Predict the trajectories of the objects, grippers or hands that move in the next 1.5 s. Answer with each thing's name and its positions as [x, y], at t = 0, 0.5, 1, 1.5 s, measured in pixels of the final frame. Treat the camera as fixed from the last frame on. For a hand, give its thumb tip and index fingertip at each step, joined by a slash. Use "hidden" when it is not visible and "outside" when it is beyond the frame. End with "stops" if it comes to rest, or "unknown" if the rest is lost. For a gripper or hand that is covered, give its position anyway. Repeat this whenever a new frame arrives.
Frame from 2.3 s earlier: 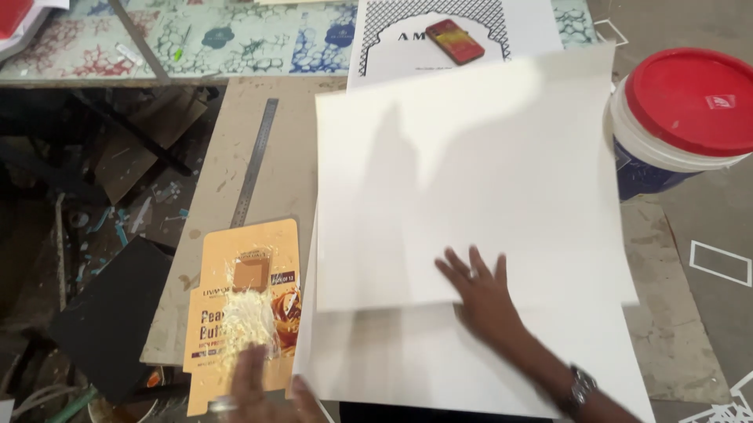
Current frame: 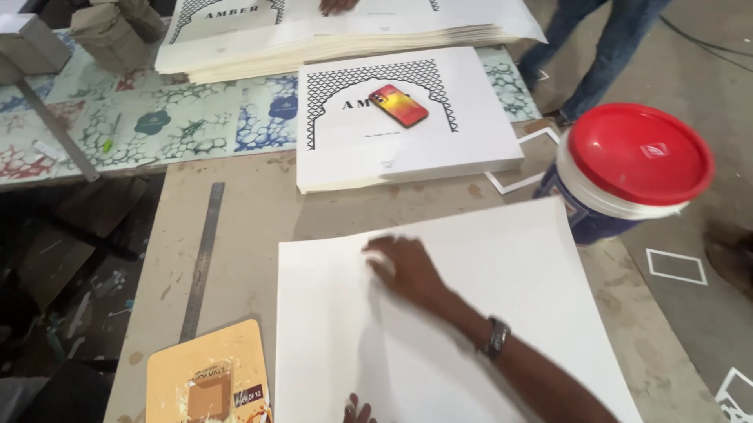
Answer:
right hand: [372, 265]/[367, 253] [375, 302]/[373, 287] [384, 291]/[390, 261] [397, 283]/[395, 263]

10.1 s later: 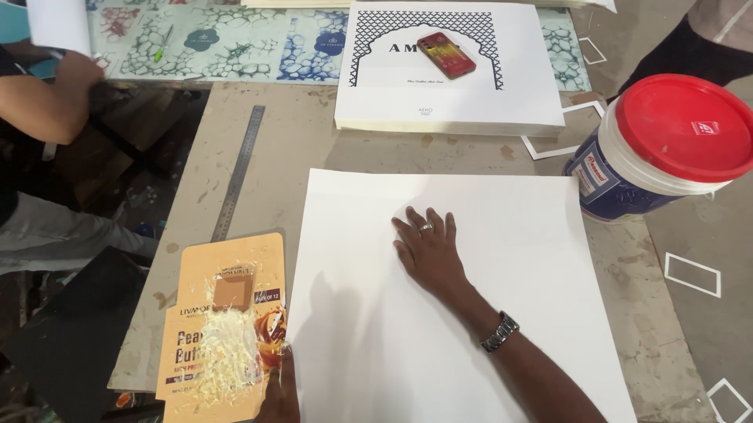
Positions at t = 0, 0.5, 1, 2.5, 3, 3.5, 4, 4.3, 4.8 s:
large white paper sheet: [449, 296] [449, 296] [449, 296] [444, 283] [447, 285] [445, 281] [457, 283] [458, 286] [462, 288]
yellow peanut butter carton card with glue: [226, 327] [226, 327] [226, 327] [226, 327] [241, 316] stops
right hand: [397, 245]/[397, 221] [390, 257]/[395, 221] [392, 257]/[390, 223] [383, 263]/[390, 227] [384, 263]/[390, 226] [383, 262]/[391, 225] [381, 262]/[386, 226] [366, 260]/[375, 222] [363, 265]/[373, 229]

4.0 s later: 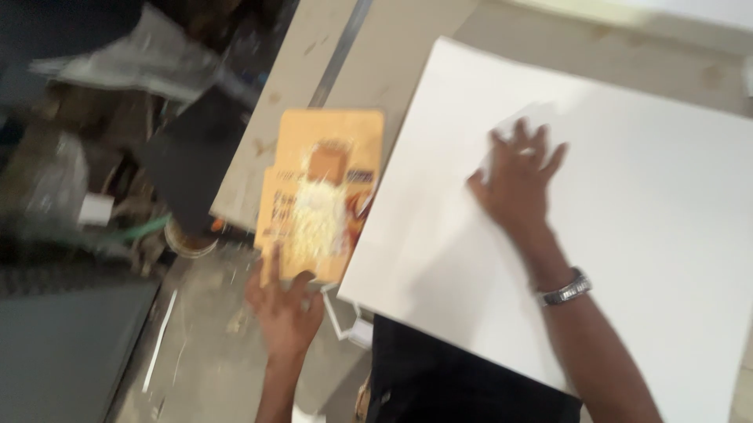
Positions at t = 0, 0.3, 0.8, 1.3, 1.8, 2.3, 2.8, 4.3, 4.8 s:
large white paper sheet: [559, 223] [561, 227] [565, 231] [564, 219] [569, 215] [569, 213] [559, 211] [566, 221] [628, 233]
left hand: [312, 294]/[310, 275] [331, 216]/[336, 193] [388, 117]/[399, 92] [423, 73]/[433, 54] [420, 76]/[430, 66] [421, 76]/[431, 65] [385, 160]/[397, 154] [350, 304]/[359, 286] [423, 330]/[423, 263]
right hand: [475, 176]/[494, 136] [460, 169]/[483, 128] [455, 174]/[478, 136] [459, 171]/[482, 134] [460, 170]/[485, 132] [459, 169]/[485, 131] [462, 167]/[487, 131] [461, 173]/[477, 154] [459, 325]/[475, 239]

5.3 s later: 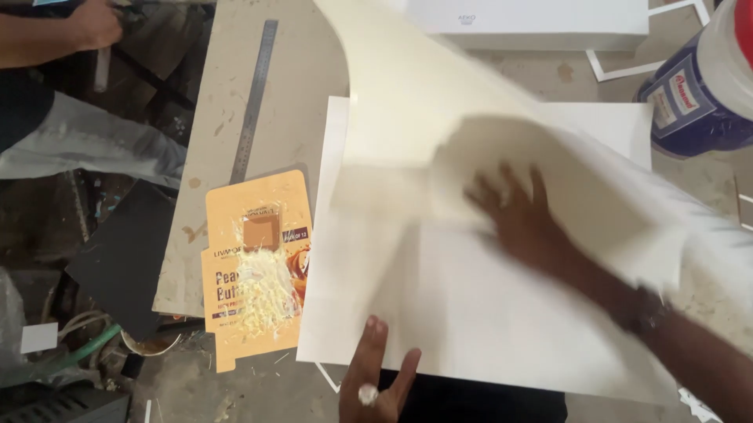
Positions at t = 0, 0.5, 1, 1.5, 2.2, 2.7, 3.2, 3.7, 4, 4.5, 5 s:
large white paper sheet: [529, 165] [550, 0] outside outside hidden hidden hidden hidden hidden hidden hidden
large white paper sheet: [482, 288] [482, 288] [482, 288] [482, 288] [487, 241] [494, 244] [491, 234] [484, 230] [486, 230] [483, 226] [481, 226]
yellow peanut butter carton card with glue: [259, 266] [259, 266] [259, 266] [259, 266] [259, 266] [259, 266] [259, 266] [266, 267] [266, 269] [272, 266] [276, 264]
left hand: [410, 351]/[379, 327] [427, 321]/[391, 284] [427, 313]/[389, 287] [428, 311]/[392, 284] [423, 307]/[380, 280] [375, 319]/[341, 294] [271, 283]/[243, 272] [280, 285]/[260, 276] [290, 305]/[278, 299] [271, 319]/[270, 297] [295, 353]/[290, 335]
right hand: [482, 234]/[465, 189] [463, 25]/[468, 27] [457, 24]/[472, 33] [460, 78]/[470, 38] [412, 217]/[414, 186] [407, 224]/[410, 190] [410, 221]/[411, 187] [408, 221]/[410, 187] [410, 220]/[411, 188] [406, 218]/[416, 187] [409, 218]/[418, 188]

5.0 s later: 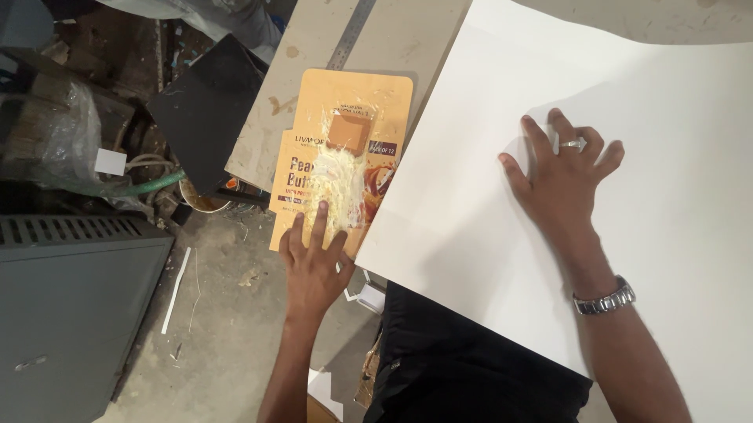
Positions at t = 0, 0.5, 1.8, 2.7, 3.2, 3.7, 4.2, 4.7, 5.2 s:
large white paper sheet: [579, 195] [574, 193] [611, 208] [606, 209] [605, 212] [607, 209] [612, 203] [607, 188] [598, 188]
yellow peanut butter carton card with glue: [342, 162] [340, 167] [352, 135] stops
left hand: [339, 252]/[340, 235] [328, 262]/[314, 252] [402, 101]/[412, 67] [472, 26]/[482, 2] [465, 24]/outside [447, 58]/[460, 45] [412, 145]/[424, 136] [371, 239]/[381, 230] [358, 246]/[369, 247]
right hand: [504, 159]/[529, 129] [507, 159]/[529, 129] [495, 166]/[530, 123] [501, 168]/[534, 126] [503, 168]/[538, 126] [502, 170]/[539, 128] [507, 167]/[543, 128] [510, 166]/[546, 134] [514, 167]/[551, 135]

